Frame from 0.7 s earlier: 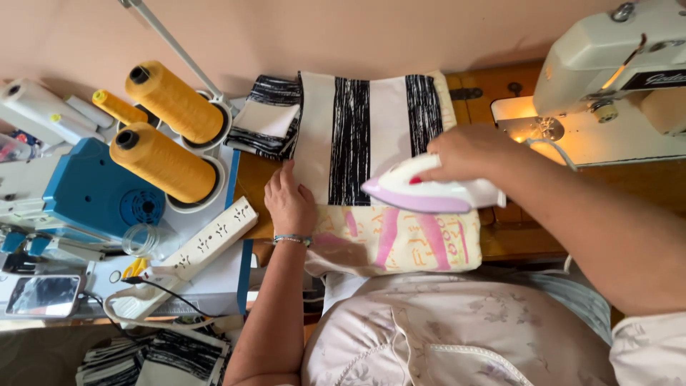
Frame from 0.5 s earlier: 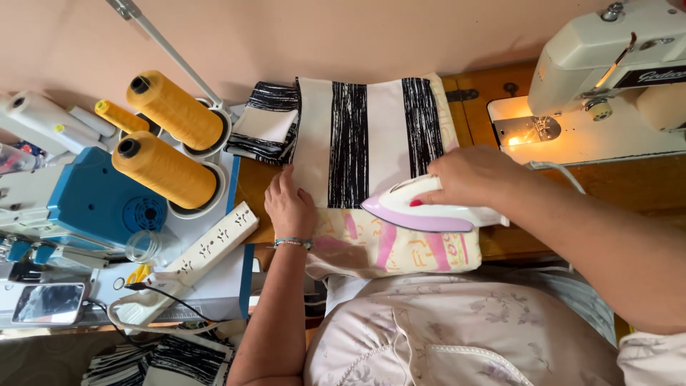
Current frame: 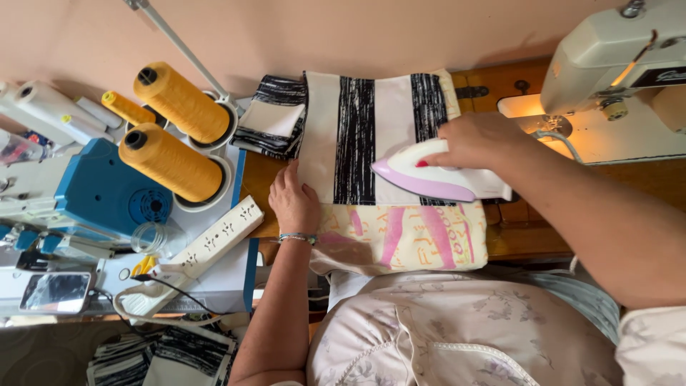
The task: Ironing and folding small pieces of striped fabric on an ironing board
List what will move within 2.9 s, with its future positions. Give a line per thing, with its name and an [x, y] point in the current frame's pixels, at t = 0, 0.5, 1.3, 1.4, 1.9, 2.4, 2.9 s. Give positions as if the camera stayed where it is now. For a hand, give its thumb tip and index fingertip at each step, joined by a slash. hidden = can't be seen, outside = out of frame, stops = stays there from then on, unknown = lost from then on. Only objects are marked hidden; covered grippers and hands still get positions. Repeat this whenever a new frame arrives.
white and lilac clothes iron: [437, 176] [392, 199] [431, 193] [428, 185] [421, 122] [361, 178] [412, 205]
left hand: [306, 191]/[296, 163] [277, 187]/[274, 168] [279, 184]/[281, 169] [280, 184]/[283, 170] [282, 186]/[285, 172] [274, 190]/[287, 175] [279, 186]/[291, 174]
right hand: [425, 165]/[450, 154] [378, 192]/[401, 178] [420, 186]/[442, 170] [414, 171]/[435, 159] [402, 108]/[432, 94] [337, 173]/[358, 160] [395, 205]/[423, 185]

